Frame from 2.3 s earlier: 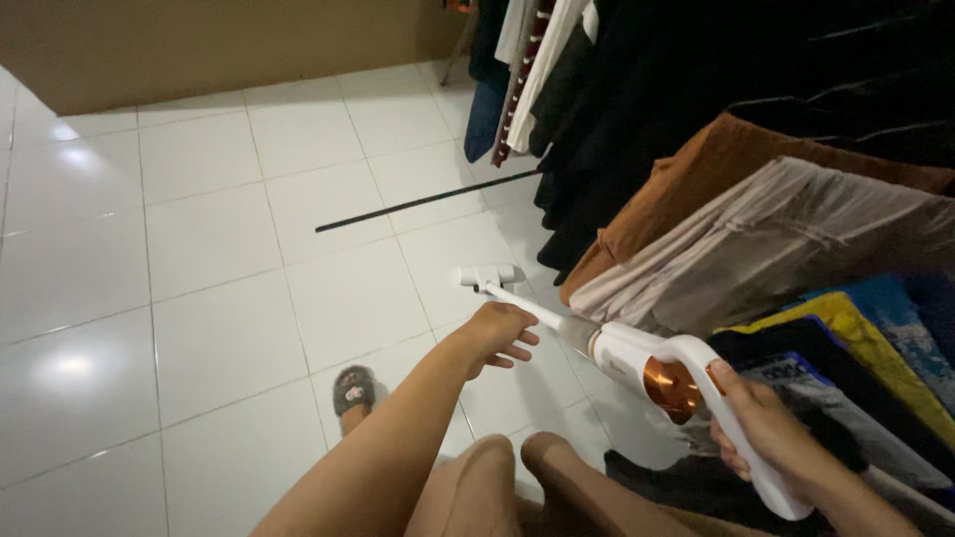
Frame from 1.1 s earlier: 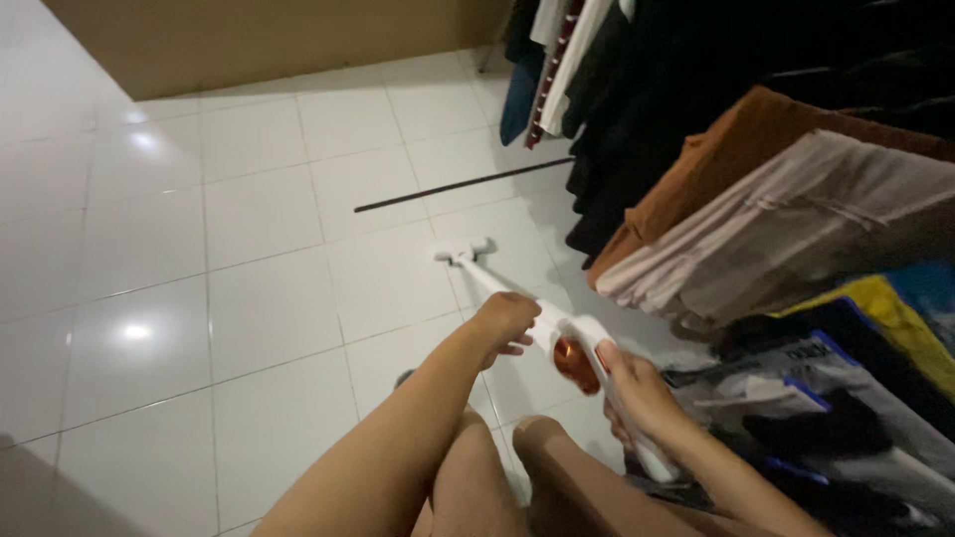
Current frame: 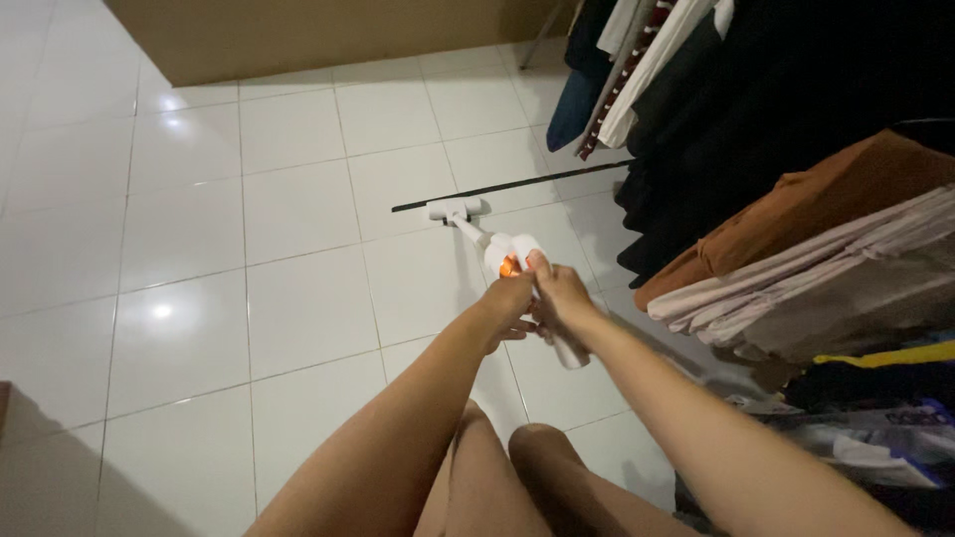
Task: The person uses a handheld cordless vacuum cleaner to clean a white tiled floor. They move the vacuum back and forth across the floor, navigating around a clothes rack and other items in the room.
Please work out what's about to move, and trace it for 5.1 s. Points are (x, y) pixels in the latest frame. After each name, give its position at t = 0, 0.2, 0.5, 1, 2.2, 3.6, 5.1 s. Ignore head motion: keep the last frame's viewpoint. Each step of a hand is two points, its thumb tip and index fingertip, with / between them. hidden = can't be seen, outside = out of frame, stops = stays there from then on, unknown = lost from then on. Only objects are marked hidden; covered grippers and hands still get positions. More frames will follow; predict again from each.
white and copper cordless stick vacuum: (501, 254) (499, 269) (514, 318) (510, 338) (406, 260) (379, 369) (211, 335)
left hand: (532, 271)/(535, 291) (520, 268)/(529, 294) (525, 301)/(486, 309) (531, 323)/(513, 335) (436, 283)/(443, 274) (381, 389)/(395, 385) (250, 342)/(287, 358)
right hand: (536, 249)/(528, 286) (537, 276)/(528, 320) (564, 335)/(554, 379) (585, 364)/(577, 398) (443, 253)/(432, 283) (433, 352)/(438, 385) (255, 337)/(271, 378)

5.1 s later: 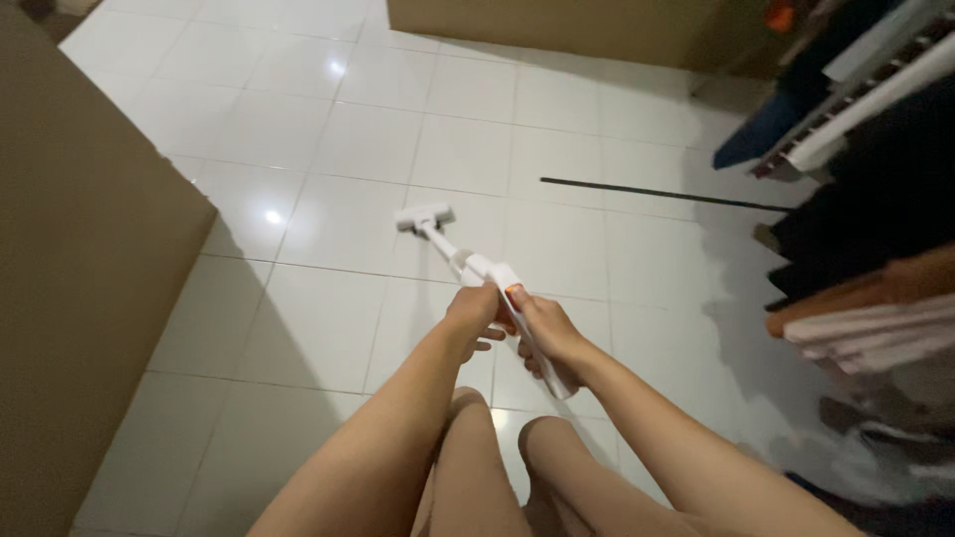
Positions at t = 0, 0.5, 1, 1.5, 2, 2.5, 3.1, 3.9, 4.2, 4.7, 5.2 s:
white and copper cordless stick vacuum: (479, 270) (521, 356) (476, 309) (393, 274) (368, 242) (386, 275) (434, 331) (327, 314) (307, 311) (352, 354) (435, 414)
left hand: (494, 287)/(513, 312) (504, 322)/(509, 340) (479, 323)/(488, 341) (408, 312)/(423, 330) (393, 292)/(411, 310) (393, 273)/(405, 294) (425, 310)/(429, 324) (352, 336)/(363, 342) (343, 344)/(357, 351) (361, 344)/(369, 353) (421, 360)/(425, 377)
right hand: (517, 283)/(509, 324) (581, 373)/(569, 417) (527, 314)/(521, 357) (431, 272)/(436, 313) (396, 231)/(401, 273) (415, 282)/(421, 329) (466, 328)/(470, 373) (367, 293)/(386, 332) (338, 285)/(361, 326) (389, 347)/(408, 385) (494, 410)/(501, 449)

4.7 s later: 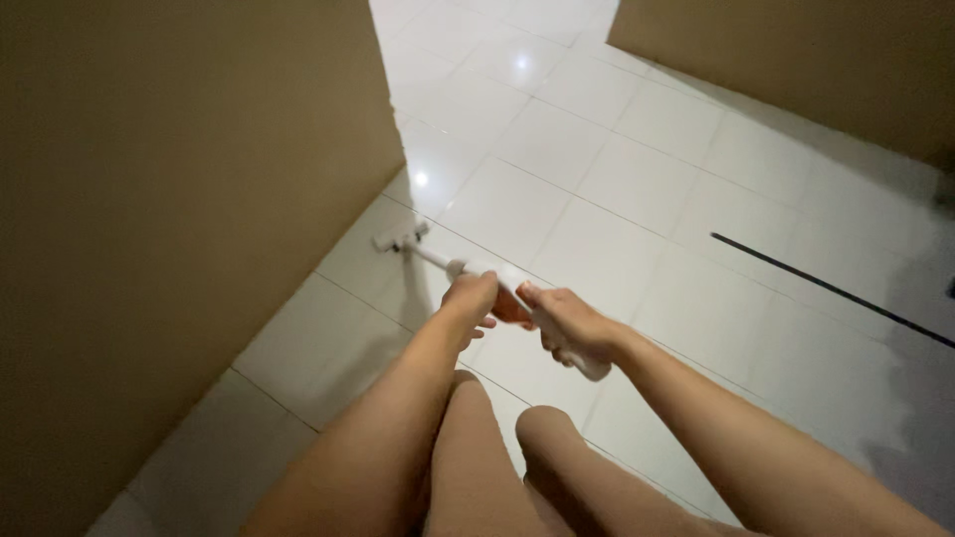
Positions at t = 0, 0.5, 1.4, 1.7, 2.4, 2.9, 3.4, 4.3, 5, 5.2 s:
white and copper cordless stick vacuum: (491, 277) (551, 358) (507, 328) (445, 297) (474, 287) (697, 444) (697, 490) (680, 523) outside (662, 450)
left hand: (490, 277)/(487, 291) (536, 313)/(530, 332) (520, 348)/(516, 343) (465, 347)/(461, 344) (472, 336)/(471, 340) (597, 358)/(590, 369) (650, 377)/(639, 383) (648, 404)/(638, 408) (666, 454)/(654, 450) (642, 410)/(630, 414)
right hand: (528, 282)/(529, 325) (616, 371)/(602, 415) (563, 327)/(563, 369) (490, 283)/(491, 328) (520, 283)/(524, 322) (826, 493)/outside outside outside outside (684, 519)/(645, 535)

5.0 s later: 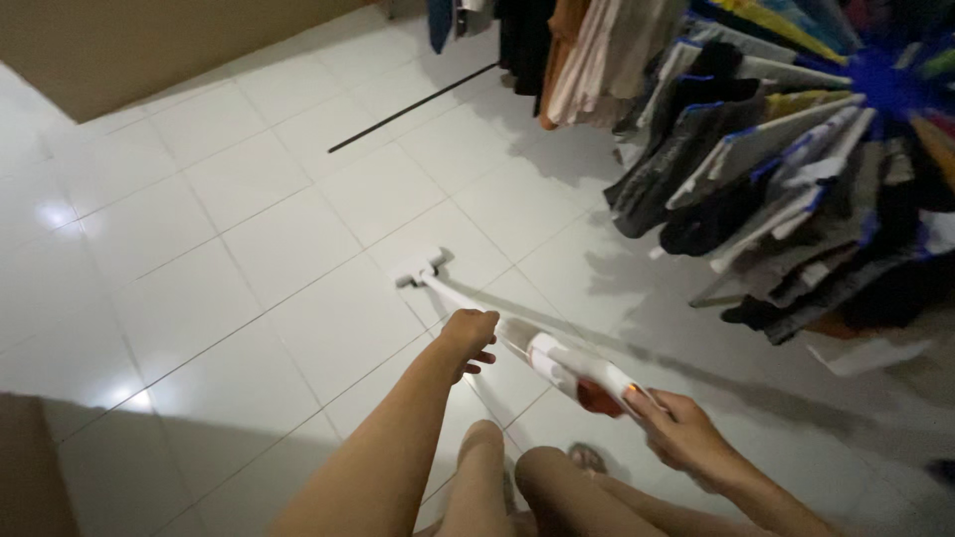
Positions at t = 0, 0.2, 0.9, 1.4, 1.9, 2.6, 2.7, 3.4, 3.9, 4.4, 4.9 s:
white and copper cordless stick vacuum: (557, 362) (488, 321) (522, 322) (735, 488) (661, 406) (603, 233) (598, 222) (657, 336) (628, 333) (601, 238) (574, 188)
left hand: (493, 318)/(489, 321) (452, 318)/(453, 324) (465, 331)/(462, 335) (618, 374)/(609, 376) (617, 367)/(604, 368) (585, 255)/(577, 265) (575, 242)/(569, 255) (605, 266)/(599, 276) (624, 289)/(618, 304) (570, 251)/(564, 262) (538, 207)/(528, 227)
right hand: (633, 393)/(623, 415) (539, 338)/(540, 370) (582, 334)/(594, 369) outside (728, 460)/(707, 491) (638, 244)/(627, 284) (636, 230)/(627, 271) (729, 385)/(716, 429) (664, 379)/(636, 417) (619, 250)/(603, 291) (581, 185)/(558, 214)

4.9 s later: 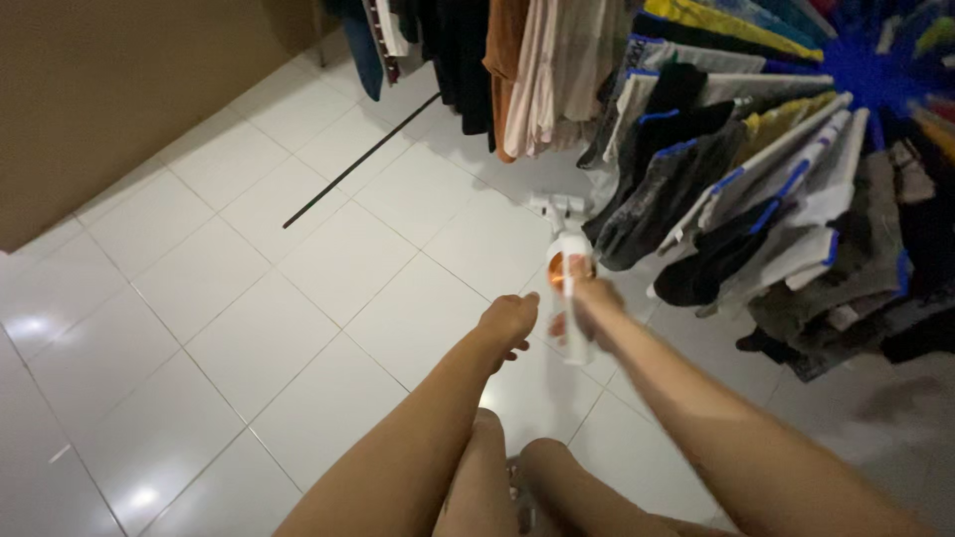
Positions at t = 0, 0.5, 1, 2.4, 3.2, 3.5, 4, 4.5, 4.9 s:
white and copper cordless stick vacuum: (569, 257) (510, 232) (576, 149) (568, 146) (563, 109) (523, 193) (500, 135) (494, 98) (516, 118)
left hand: (535, 296)/(528, 310) (476, 257)/(481, 289) (513, 239)/(510, 256) (503, 182)/(501, 198) (474, 193)/(475, 212) (468, 194)/(472, 211) (462, 187)/(473, 192) (465, 161)/(478, 156) (506, 136)/(506, 154)
right hand: (576, 255)/(558, 286) (494, 226)/(496, 236) (571, 147)/(563, 158) (586, 139)/(570, 167) (587, 97)/(575, 131) (559, 206)/(547, 243) (530, 130)/(523, 171) (513, 96)/(508, 136) (552, 125)/(544, 166)

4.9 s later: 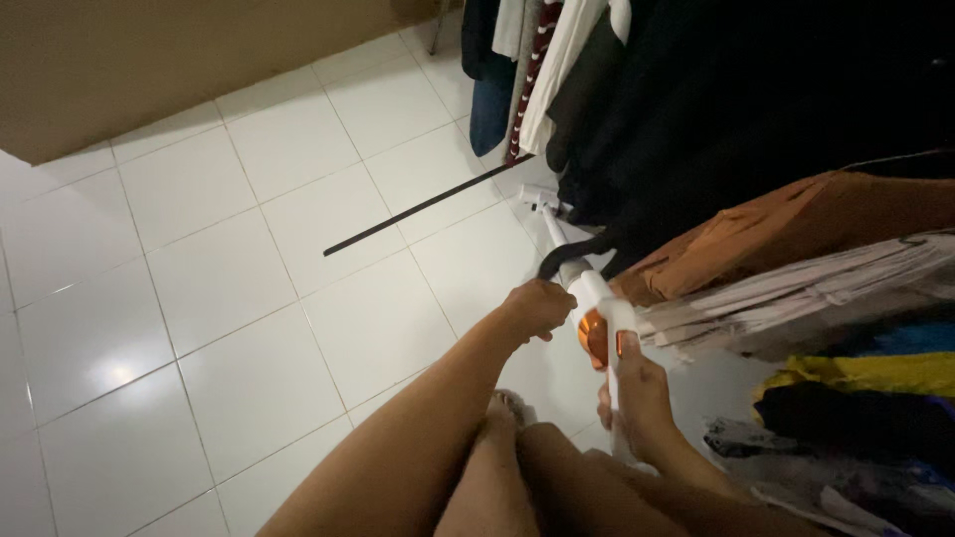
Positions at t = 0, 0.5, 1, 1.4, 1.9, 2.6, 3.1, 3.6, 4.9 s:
white and copper cordless stick vacuum: (592, 298) (579, 214) (452, 218) (313, 274) (243, 298) (449, 228) (406, 189) (205, 178) (374, 49)
left hand: (572, 303)/(565, 318) (542, 279)/(538, 287) (437, 241)/(429, 266) (273, 269)/(293, 341) (201, 286)/(173, 361) (432, 210)/(401, 270) (384, 167)/(351, 228) (126, 143)/(98, 213) (351, 32)/(341, 101)
right hand: (633, 332)/(603, 370) (608, 207)/(585, 245) (447, 220)/(428, 253) (289, 271)/(287, 313) (264, 307)/(280, 339) (491, 236)/(501, 252) (460, 213)/(477, 195) (314, 230)/(335, 216) (438, 152)/(448, 157)

